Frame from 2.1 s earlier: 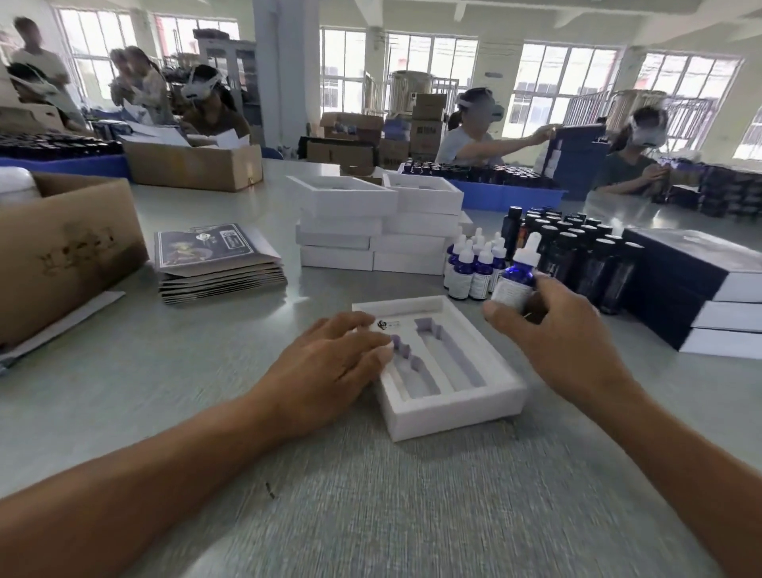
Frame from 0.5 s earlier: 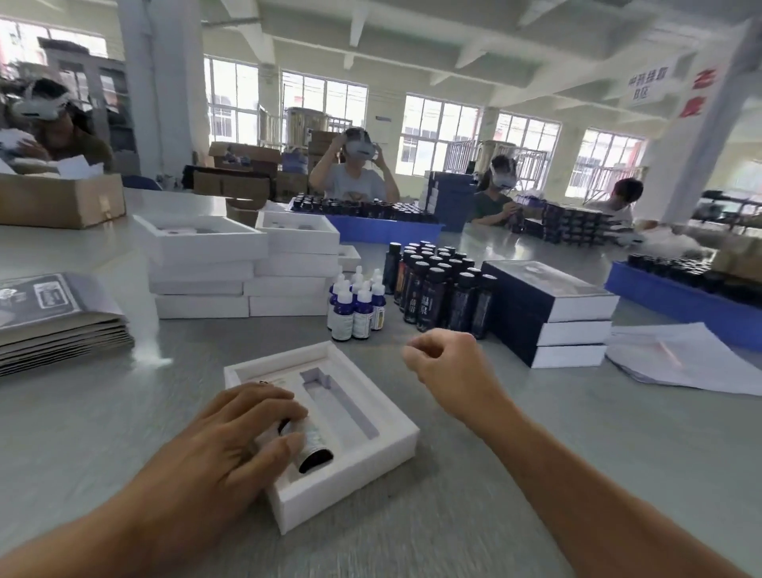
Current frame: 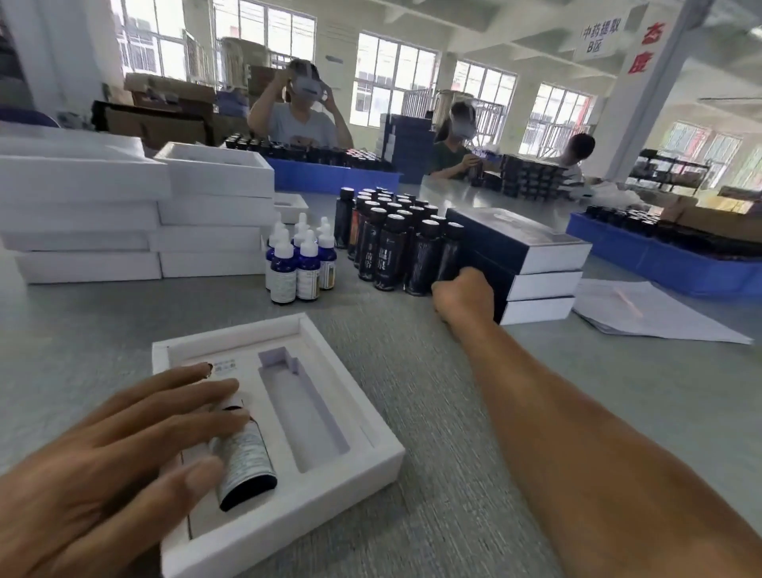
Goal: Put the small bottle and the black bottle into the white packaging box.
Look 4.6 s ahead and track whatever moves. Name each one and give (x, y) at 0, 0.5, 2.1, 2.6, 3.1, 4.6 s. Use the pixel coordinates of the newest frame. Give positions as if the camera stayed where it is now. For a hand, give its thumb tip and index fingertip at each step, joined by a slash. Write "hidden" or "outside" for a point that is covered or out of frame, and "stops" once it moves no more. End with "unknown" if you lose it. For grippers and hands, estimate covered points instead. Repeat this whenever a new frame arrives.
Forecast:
white packaging tray: (258, 438) (279, 445) (255, 451) hidden hidden (339, 409)
small blue dropper bottle: (223, 462) (245, 454) (238, 494) (297, 486) stops
tall black bottle: (450, 253) (447, 263) (180, 482) hidden hidden (335, 419)
navy illustrated box sleeve: outside outside outside outside hidden (56, 461)
right hand: (440, 286)/(450, 282) (437, 293)/(444, 293) (293, 422)/(299, 379) unknown

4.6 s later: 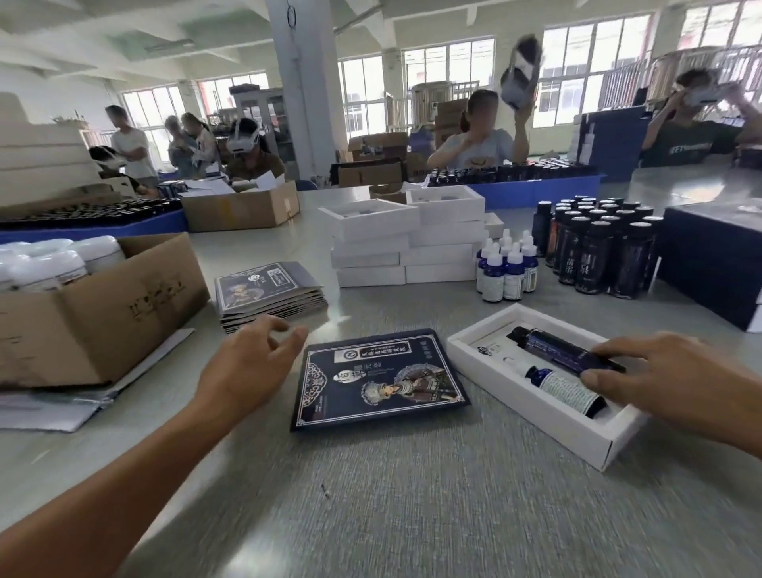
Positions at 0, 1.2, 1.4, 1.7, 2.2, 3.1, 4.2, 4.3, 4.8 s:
white packaging tray: (548, 379) (537, 375) (536, 380) (521, 406) (528, 416) (531, 419) (537, 422) (536, 422) (533, 413)
tall black bottle: (562, 353) (556, 349) (553, 353) (525, 373) (529, 382) (537, 387) (537, 391) (537, 391) (540, 384)
navy illustrated box sleeve: (379, 378) (367, 345) (366, 346) (372, 353) (376, 357) (371, 357) stops
left hand: (304, 325)/(290, 324) (307, 318)/(308, 303) (304, 318)/(304, 302) (310, 319)/(310, 302) (312, 322)/(322, 315) (315, 318)/(326, 316) (305, 320)/(316, 314) (304, 323)/(316, 318) (305, 328)/(315, 323)
right hand: (578, 374)/(582, 357) (570, 370)/(579, 357) (569, 374)/(578, 360) (548, 393)/(551, 379) (562, 396)/(552, 382) (581, 400)/(558, 384) (577, 399)/(559, 385) (575, 398)/(560, 386) (558, 398)/(562, 385)

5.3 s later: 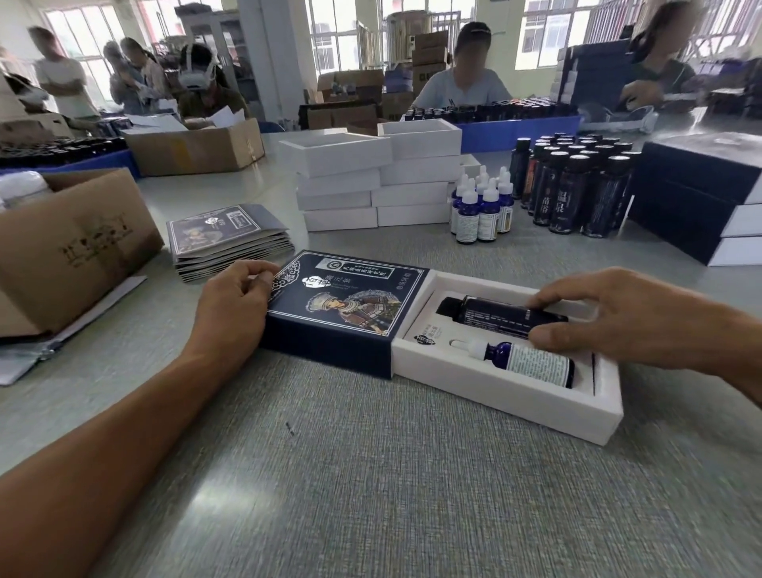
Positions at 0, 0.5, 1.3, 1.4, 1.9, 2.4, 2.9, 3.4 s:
white packaging tray: (502, 350) (505, 351) (510, 340) (504, 334) (493, 330) (491, 326) (483, 326) (489, 334)
tall black bottle: (500, 318) (502, 318) (495, 303) (495, 303) (495, 303) (495, 303) hidden hidden
navy illustrated box sleeve: (343, 304) (362, 309) (371, 310) (374, 308) (377, 309) (383, 310) (393, 311) (403, 314)
left hand: (268, 269)/(279, 262) (314, 280)/(315, 273) (335, 288)/(326, 261) (336, 291)/(329, 262) (340, 291)/(329, 263) (346, 294)/(334, 264) (354, 296)/(340, 267) (365, 298)/(350, 270)
right hand: (536, 334)/(515, 305) (532, 333)/(515, 309) (569, 307)/(571, 282) (560, 304)/(564, 275) (539, 313)/(539, 311) (519, 317)/(503, 313) (492, 329)/(478, 309) (492, 332)/(475, 308)

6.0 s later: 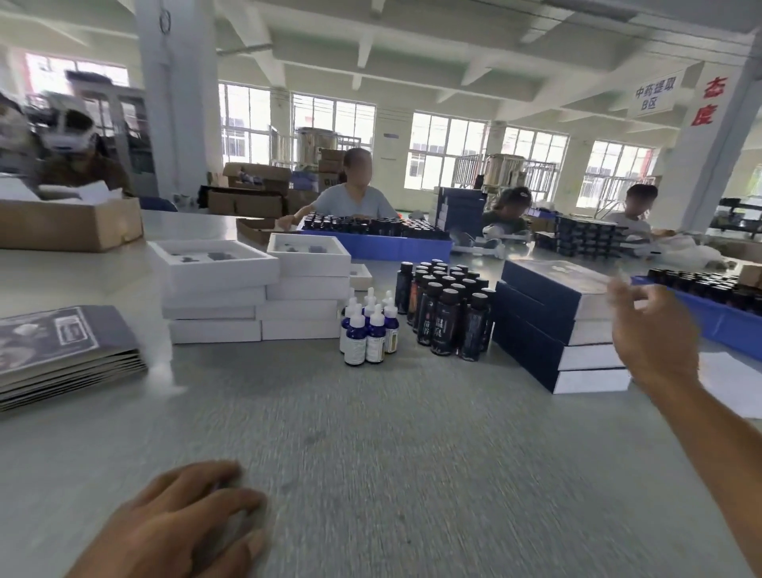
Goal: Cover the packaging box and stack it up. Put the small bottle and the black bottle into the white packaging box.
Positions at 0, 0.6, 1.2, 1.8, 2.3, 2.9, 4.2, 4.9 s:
white packaging tray: (214, 263) (214, 263) (214, 263) (214, 263) (214, 263) (218, 262) (319, 470) (319, 472)
small blue dropper bottle: (375, 337) (375, 337) (375, 337) (372, 335) (382, 347) (394, 395) (310, 490) (316, 497)

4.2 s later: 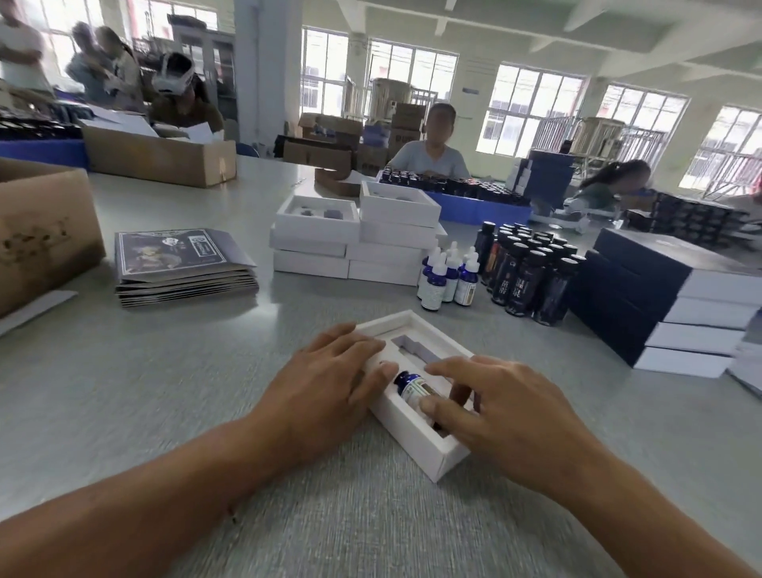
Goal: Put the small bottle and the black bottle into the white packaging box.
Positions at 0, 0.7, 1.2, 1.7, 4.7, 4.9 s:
white packaging tray: (411, 387) (426, 379) (436, 364) (434, 370) hidden (469, 421)
small blue dropper bottle: (417, 393) (431, 393) (442, 382) (438, 385) (512, 435) (512, 435)
tall black bottle: (555, 292) (555, 292) (555, 292) (559, 294) hidden (469, 386)
navy illustrated box sleeve: (179, 251) (179, 251) (179, 251) (179, 251) hidden (278, 360)
left hand: (391, 363)/(387, 336) (419, 402)/(436, 369) (422, 393)/(423, 373) (419, 400)/(412, 395) unknown
right hand: (419, 394)/(418, 360) (422, 392)/(413, 387) (554, 318)/(572, 317) (536, 311)/(556, 314) unknown

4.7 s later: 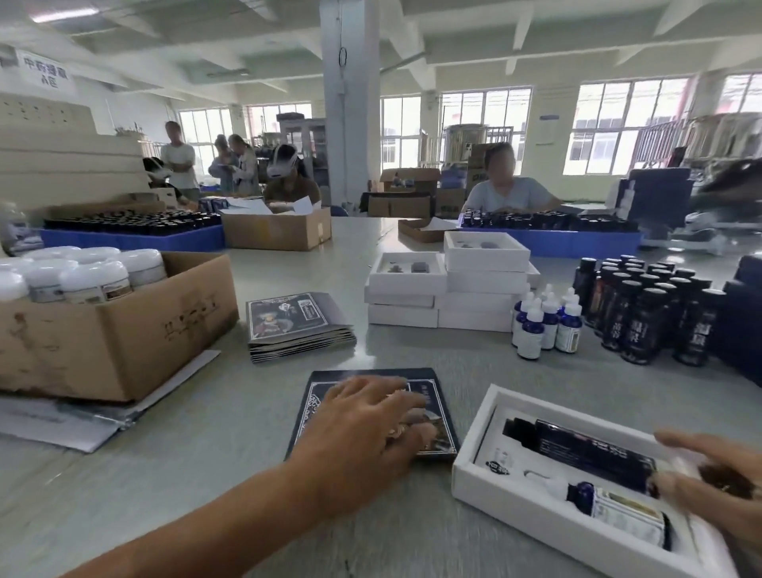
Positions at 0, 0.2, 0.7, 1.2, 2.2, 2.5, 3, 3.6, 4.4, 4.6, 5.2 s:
white packaging tray: hidden (591, 493) (622, 497) (622, 494) (598, 500) (615, 514) (628, 514) (634, 517) (634, 503) (641, 516) (619, 513)
tall black bottle: hidden (588, 457) (625, 479) stops
navy illustrated box sleeve: hidden (377, 410) (406, 418) (407, 409) (401, 413) (405, 415) (411, 416) (411, 418) (419, 418) (434, 430) (457, 450)

